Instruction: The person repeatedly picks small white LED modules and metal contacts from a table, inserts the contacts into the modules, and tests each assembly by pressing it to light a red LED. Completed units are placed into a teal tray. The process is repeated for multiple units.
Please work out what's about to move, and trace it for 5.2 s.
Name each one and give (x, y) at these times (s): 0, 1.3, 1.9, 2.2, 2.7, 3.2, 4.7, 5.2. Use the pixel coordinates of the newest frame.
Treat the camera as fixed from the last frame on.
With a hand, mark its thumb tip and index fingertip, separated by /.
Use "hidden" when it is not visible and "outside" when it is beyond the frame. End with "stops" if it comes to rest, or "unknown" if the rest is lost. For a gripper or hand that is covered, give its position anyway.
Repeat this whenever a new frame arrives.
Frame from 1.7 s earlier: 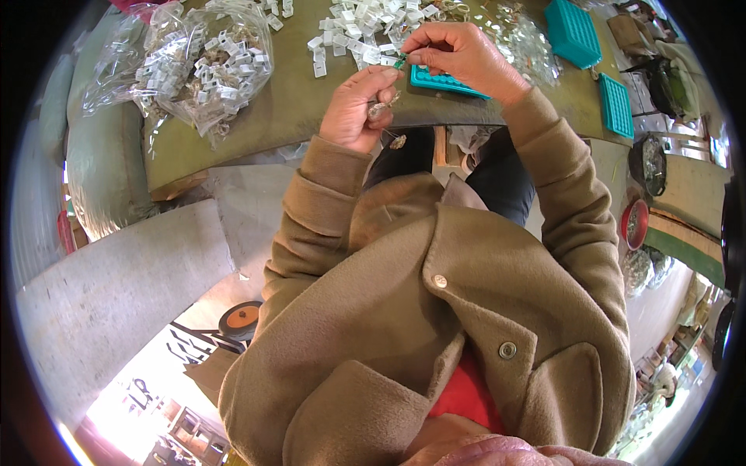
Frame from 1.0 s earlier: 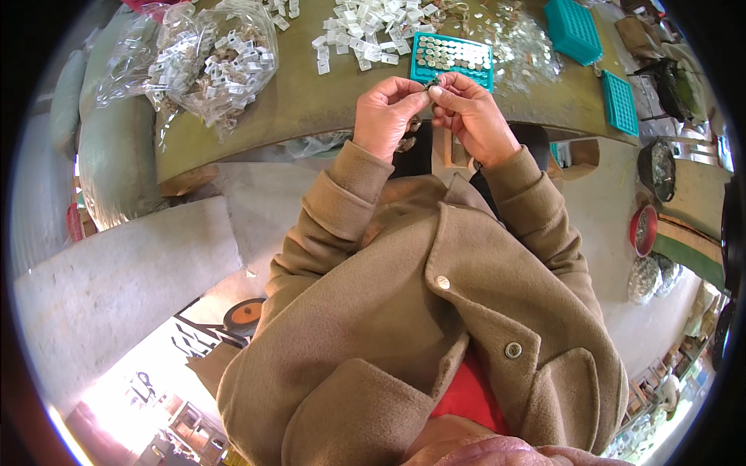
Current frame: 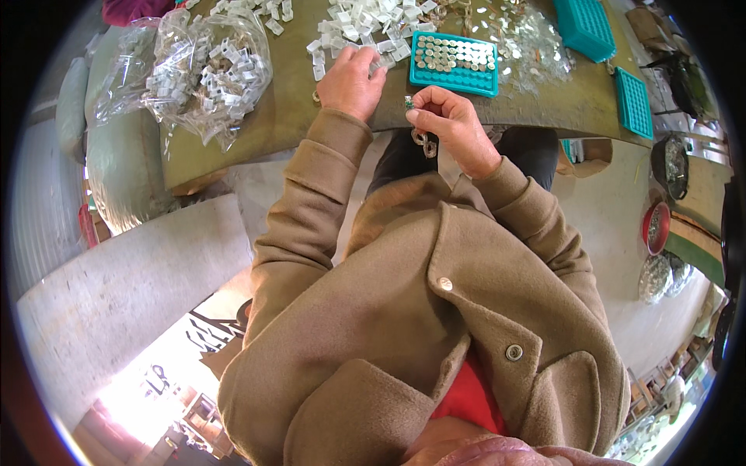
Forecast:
copper-wire LED string with small green circuit board: (423, 136) (403, 119) (426, 140) (423, 137) (421, 138) (419, 129) (406, 139) (418, 148)
small white hinged plastic battery case: (375, 66) (418, 85) (413, 82) (416, 80) (418, 73) (418, 73) (418, 76) (395, 85)
small white hinged plastic battery case: hidden (385, 113) (385, 113) (384, 114) (382, 111) hidden hidden (382, 128)
left hand: (383, 71)/(373, 62) (415, 105)/(416, 89) (410, 103)/(413, 84) (412, 100)/(412, 78) (414, 96)/(409, 72) (410, 89)/(410, 68) (414, 89)/(412, 80) (388, 88)/(399, 80)
right hand: (412, 115)/(414, 111) (420, 99)/(422, 98) (437, 94)/(433, 99) (438, 98)/(438, 100) (433, 96)/(433, 99) (425, 96)/(426, 96) (423, 98)/(423, 94) (430, 104)/(428, 98)

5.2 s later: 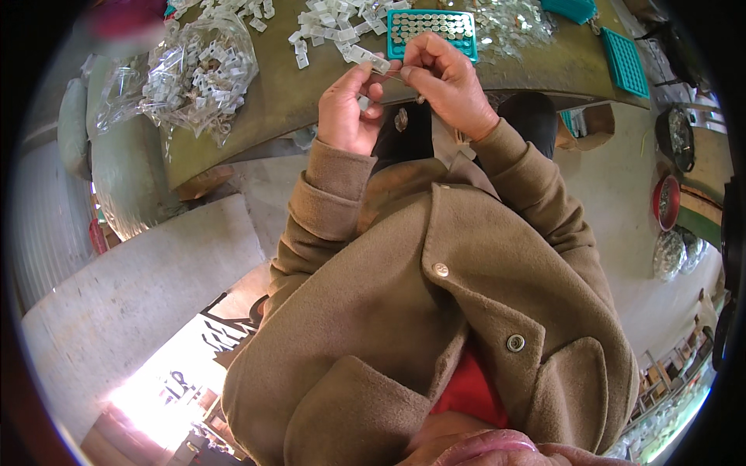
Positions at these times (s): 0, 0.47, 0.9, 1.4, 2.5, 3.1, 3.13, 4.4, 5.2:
copper-wire LED string with small green circuit board: (401, 119) (413, 121) (405, 121) (404, 120) (400, 118) (401, 113) (401, 113) (408, 112) (415, 90)
small white hinged plastic battery case: (372, 61) (382, 64) (397, 64) (395, 61) (402, 55) (387, 58) (387, 58) (407, 62) (415, 58)
small white hinged plastic battery case: (364, 104) (371, 108) (390, 104) (387, 101) hidden (385, 97) (385, 97) hidden (399, 106)
silver button battery: hidden hidden hidden (421, 38) (403, 63) hidden hidden hidden hidden
silver button battery: hidden hidden hidden hidden hidden (402, 40) (401, 40) (407, 72) hidden
left hand: (364, 64)/(377, 57) (371, 70)/(385, 66) (394, 77)/(401, 72) (392, 74)/(402, 69) (398, 71)/(404, 63) (386, 66)/(394, 66) (386, 66)/(394, 66) (410, 76)/(412, 65) (400, 72)/(412, 69)
right hand: (406, 73)/(403, 67) (421, 85)/(420, 76) (442, 38)/(440, 33) (424, 39)/(424, 34) (413, 69)/(409, 64) (410, 40)/(409, 38) (411, 41)/(409, 38) (420, 67)/(414, 62) (415, 55)/(401, 66)

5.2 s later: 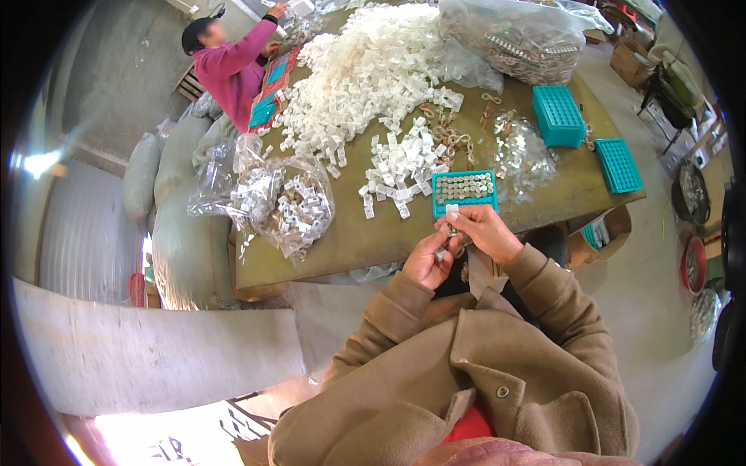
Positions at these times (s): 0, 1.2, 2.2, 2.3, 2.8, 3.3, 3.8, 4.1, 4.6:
copper-wire LED string with small green circuit board: (452, 241) (460, 278) (479, 274) (480, 274) (488, 273) (488, 271) (495, 254) (472, 238) (394, 236)
small white hinged plastic battery case: (452, 216) (470, 240) (477, 242) (475, 243) (481, 241) (482, 237) (487, 219) (460, 206) (388, 206)
small white hinged plastic battery case: (441, 254) (457, 263) hidden hidden (466, 265) (467, 262) (474, 248) (453, 236) hidden
small clear plastic insulating tab: hidden hidden hidden hidden (513, 205) (514, 199) (497, 205) (489, 199) (453, 208)
left hand: (442, 227)/(451, 223) (463, 237)/(473, 237) (472, 236)/(482, 243) (470, 236)/(481, 243) (471, 236)/(485, 242) (473, 234)/(486, 239) (478, 218)/(488, 215) (451, 206)/(461, 204) (389, 208)/(393, 208)
right hand: (452, 214)/(442, 222) (508, 237)/(509, 218) (512, 233)/(514, 210) (514, 235)/(514, 217) (514, 206)/(519, 203) (524, 197)/(517, 192) (502, 205)/(494, 198) (497, 200)/(489, 191) (459, 208)/(452, 205)

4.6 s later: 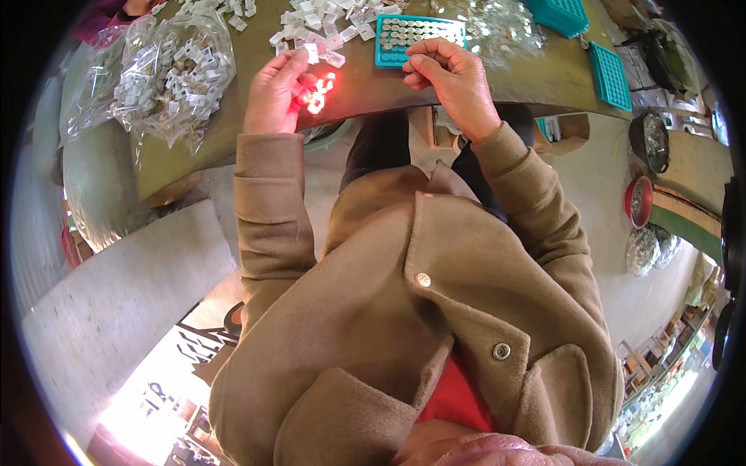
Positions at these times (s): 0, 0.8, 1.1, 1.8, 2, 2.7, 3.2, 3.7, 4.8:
copper-wire LED string with small green circuit board: (318, 93) (337, 96) (345, 93) (353, 91) (356, 92) (349, 93) (348, 94) hidden hidden
small white hinged plastic battery case: (310, 54) (323, 52) (329, 49) (341, 51) (344, 55) (328, 44) (322, 52) (157, 55) hidden
small white hinged plastic battery case: hidden hidden (318, 87) (325, 85) (334, 85) (325, 85) (322, 88) hidden (335, 65)
small clear plastic insulating tab: (407, 57) (339, 45) (334, 41) (340, 44) hidden hidden hidden hidden hidden
left hand: (312, 55)/(317, 57) (309, 53)/(325, 49) (311, 49)/(330, 50) (326, 47)/(338, 50) (336, 48)/(343, 55) (316, 44)/(350, 36) (309, 50)/(334, 43) (139, 63)/(157, 54) (323, 52)/(337, 55)
right hand: (416, 57)/(405, 53) (348, 41)/(343, 44) (341, 42)/(340, 37) (348, 44)/(348, 40) (349, 44)/(350, 40) (347, 47)/(341, 54) (358, 52)/(357, 58) (396, 41)/(389, 34) (364, 23)/(361, 21)

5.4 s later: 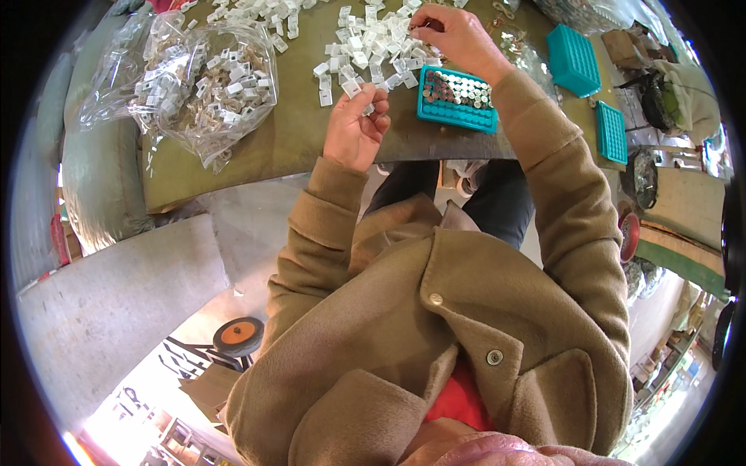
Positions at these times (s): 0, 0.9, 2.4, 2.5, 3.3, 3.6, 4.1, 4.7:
small white hinged plastic battery case: (367, 107) hidden (404, 86) (404, 86) (417, 83) (419, 85) (423, 90) (408, 93)
copper-wire LED string with small green circuit board: (420, 44) (418, 94) (430, 137) (432, 137) (442, 140) (431, 139) (449, 136) (425, 149)
left hand: (364, 87)/(374, 85) (377, 86)/(382, 87) (402, 89)/(413, 87) (404, 93)/(410, 87) (405, 103)/(403, 82) (410, 105)/(410, 85) (413, 110)/(414, 93) (406, 106)/(405, 101)
right hand: (423, 37)/(423, 33) (404, 74)/(400, 71) (422, 106)/(420, 108) (423, 105)/(421, 107) (428, 110)/(426, 110) (422, 108)/(423, 108) (432, 111)/(432, 114) (416, 118)/(415, 117)

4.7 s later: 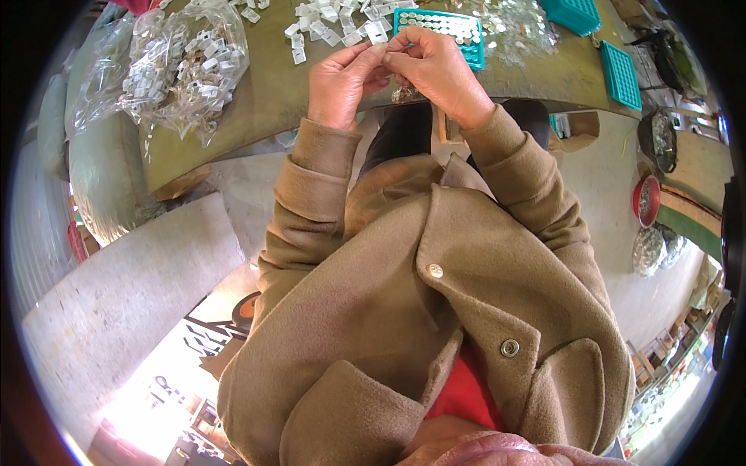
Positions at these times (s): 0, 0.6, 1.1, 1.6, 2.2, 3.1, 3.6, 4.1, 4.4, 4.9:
small white hinged plastic battery case: (378, 36) (372, 42) (362, 46) (373, 56) (411, 60) (408, 49) (410, 50) (411, 50) stops
copper-wire LED string with small green circuit board: (404, 91) (411, 86) (419, 75) (397, 100) (438, 102) (433, 88) (433, 90) (435, 90) (436, 90) (436, 96)
left hand: (376, 49)/(379, 46) (374, 53)/(377, 49) (349, 52)/(365, 44) (365, 64)/(377, 60) (415, 71)/(422, 70) (405, 62)/(414, 58) (407, 63)/(416, 60) (408, 64)/(418, 60) (409, 64)/(419, 61) (416, 63)/(424, 61)
right hand: (389, 59)/(389, 59) (393, 64)/(389, 56) (401, 54)/(405, 46) (439, 73)/(437, 67) (462, 42)/(463, 42) (459, 47)/(459, 44) (458, 50)/(457, 41) (449, 41)/(444, 36) (451, 43)/(450, 38) (440, 51)/(445, 45)

